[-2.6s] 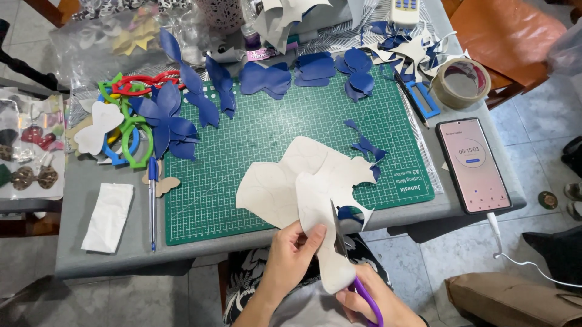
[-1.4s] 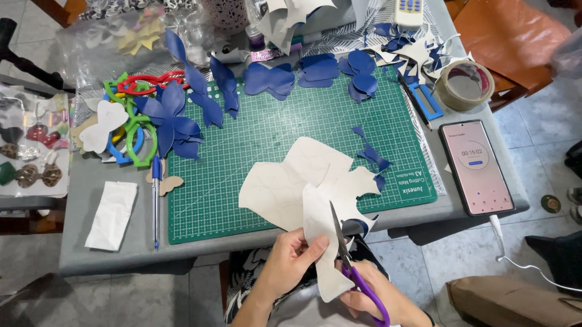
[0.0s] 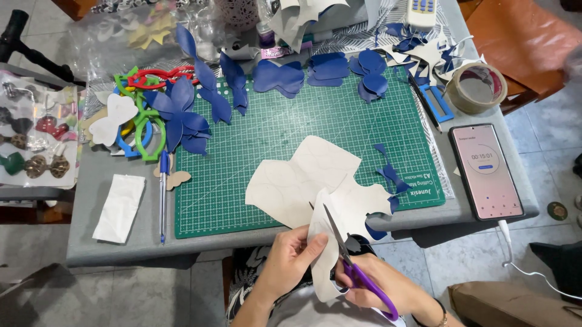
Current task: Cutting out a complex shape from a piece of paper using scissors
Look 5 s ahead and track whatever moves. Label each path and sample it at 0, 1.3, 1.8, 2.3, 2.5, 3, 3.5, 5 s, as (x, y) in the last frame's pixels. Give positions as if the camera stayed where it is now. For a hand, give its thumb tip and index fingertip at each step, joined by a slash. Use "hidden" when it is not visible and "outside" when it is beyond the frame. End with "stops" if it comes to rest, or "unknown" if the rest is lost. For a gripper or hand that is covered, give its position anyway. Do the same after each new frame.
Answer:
purple-handled scissors: (348, 263) (351, 256) (351, 255) (349, 255) (346, 257) (336, 266) (336, 267) (332, 217)
large white sheet with blue backing: (315, 186) (313, 186) (312, 186) (312, 186) (312, 185) (311, 185) (312, 186) (304, 182)
left hand: (328, 237)/(333, 248) (320, 237)/(298, 261) (319, 240)/(290, 262) (319, 240)/(291, 262) (320, 238)/(295, 262) (318, 236)/(339, 248) (318, 236)/(338, 251) (296, 209)/(257, 224)
right hand: (347, 295)/(356, 286) (360, 292)/(368, 279) (361, 289)/(372, 277) (354, 288)/(370, 278) (347, 290)/(364, 283) (323, 292)/(336, 291) (318, 289)/(338, 294) (333, 250)/(359, 236)

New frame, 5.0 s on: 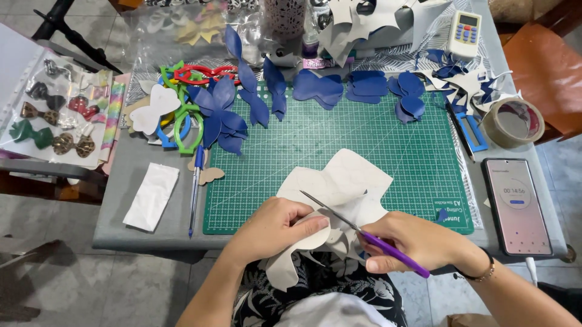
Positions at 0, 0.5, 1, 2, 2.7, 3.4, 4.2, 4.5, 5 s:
purple-handled scissors: (363, 233) (365, 180) (409, 175) (388, 254) (393, 259) (393, 258) (392, 258) (394, 257) (398, 257)
white and blue bow-shaped cutout: (300, 247) (299, 216) (361, 186) (370, 196) (377, 202) (373, 209) (371, 207) (363, 190) (364, 191)
left hand: (327, 221)/(288, 231) (328, 210)/(306, 208) (367, 208)/(361, 219) (377, 213)/(377, 211) (386, 222)/(387, 216) (387, 231)/(385, 225) (386, 230)/(384, 218) (388, 223)/(368, 218) (386, 227)/(369, 211)
right hand: (365, 267)/(387, 255) (347, 209)/(358, 211) (378, 190)/(378, 197) (380, 285)/(388, 277) (382, 289)/(392, 285) (386, 287)/(377, 282) (383, 284)/(380, 288) (388, 285)/(382, 282) (391, 287)/(387, 287)

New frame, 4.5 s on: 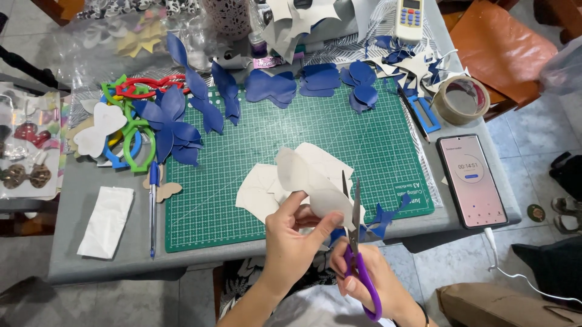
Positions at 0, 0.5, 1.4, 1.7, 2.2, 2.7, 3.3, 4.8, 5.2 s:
purple-handled scissors: (353, 248) (356, 248) (361, 251) (359, 251) (361, 250) (363, 250) (366, 254) (372, 251) (372, 250)
white and blue bow-shaped cutout: (316, 186) (317, 187) (324, 191) (328, 186) (331, 186) (340, 193) (341, 198) (348, 208) (348, 208)
left hand: (342, 216)/(324, 213) (340, 220)/(325, 205) (340, 229)/(324, 198) (338, 221)/(318, 175) (339, 221)/(326, 175) (346, 224)/(335, 172) (344, 230)/(340, 182) (343, 229)/(342, 171) (344, 229)/(343, 171)
right hand: (345, 278)/(346, 274) (348, 279)/(351, 278) (354, 284)/(360, 281) (354, 285)/(356, 280) (357, 285)/(361, 279) (361, 292)/(362, 277) (366, 293)/(372, 280) (369, 292)/(380, 274) (368, 289)/(382, 274)

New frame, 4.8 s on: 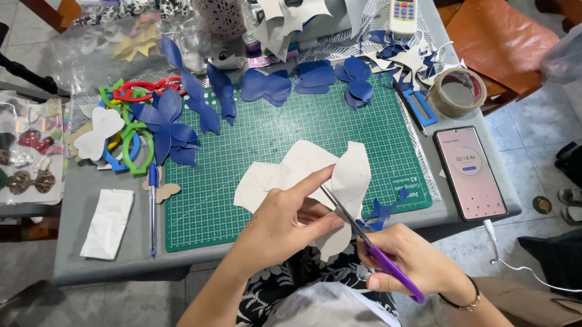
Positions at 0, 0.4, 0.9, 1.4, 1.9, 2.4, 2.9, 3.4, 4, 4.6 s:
purple-handled scissors: (369, 245) (370, 245) (360, 245) (356, 253) (355, 253) (354, 247) (356, 243) (356, 243) (356, 241) (360, 238)
white and blue bow-shaped cutout: (344, 203) (344, 203) (342, 207) (341, 216) (340, 215) (341, 211) (354, 217) (355, 218) (352, 218) (350, 225)
left hand: (339, 224)/(338, 167) (340, 224)/(339, 166) (338, 213)/(323, 167) (338, 217)/(339, 213) (338, 216)/(342, 207) (339, 204)/(337, 203) (349, 213)/(348, 207) (349, 214)/(348, 212) (346, 206)/(346, 204) (348, 211)/(346, 207)
right hand: (367, 285)/(379, 268) (365, 283)/(381, 268) (348, 274)/(364, 271) (337, 275)/(347, 274) (332, 268)/(344, 275) (335, 269)/(353, 275) (336, 271)/(341, 267) (337, 271)/(343, 267) (337, 268)/(346, 269) (340, 269)/(351, 272)

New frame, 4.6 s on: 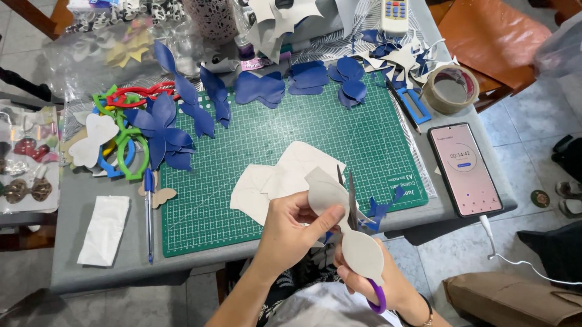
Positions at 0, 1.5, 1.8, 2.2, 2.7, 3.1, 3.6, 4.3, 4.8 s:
white and blue bow-shaped cutout: (345, 225) (338, 233) (333, 233) (330, 234) (332, 240) (331, 241) (331, 243) (333, 241) (345, 254)
left hand: (342, 211)/(340, 207) (343, 213)/(328, 229) (340, 212)/(309, 230) (338, 209)/(334, 219) (342, 214)/(322, 232) (336, 211)/(338, 218) (335, 214)/(339, 221) (340, 209)/(341, 213) (349, 206)/(350, 213)
right hand: (337, 269)/(348, 272) (339, 271)/(350, 266) (338, 269)/(360, 271) (345, 279)/(361, 270) (346, 274)/(360, 268) (351, 275)/(366, 266) (360, 277)/(368, 264) (353, 268)/(372, 266) (343, 264)/(341, 266)

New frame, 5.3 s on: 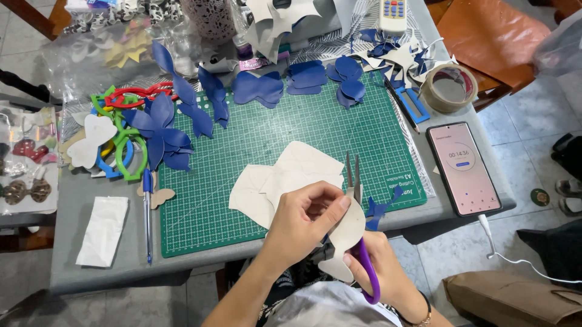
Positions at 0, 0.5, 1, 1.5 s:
purple-handled scissors: (358, 231) (366, 218) (377, 194) (444, 208)
white and blue bow-shaped cutout: (344, 241) (314, 209) (313, 189) (350, 51)
left hand: (348, 200)/(347, 208) (336, 193)/(331, 203) (319, 170)/(323, 168) (353, 45)/(355, 43)
right hand: (341, 254)/(356, 263) (362, 254)/(376, 241) (363, 226)/(382, 228) (412, 225)/(431, 236)

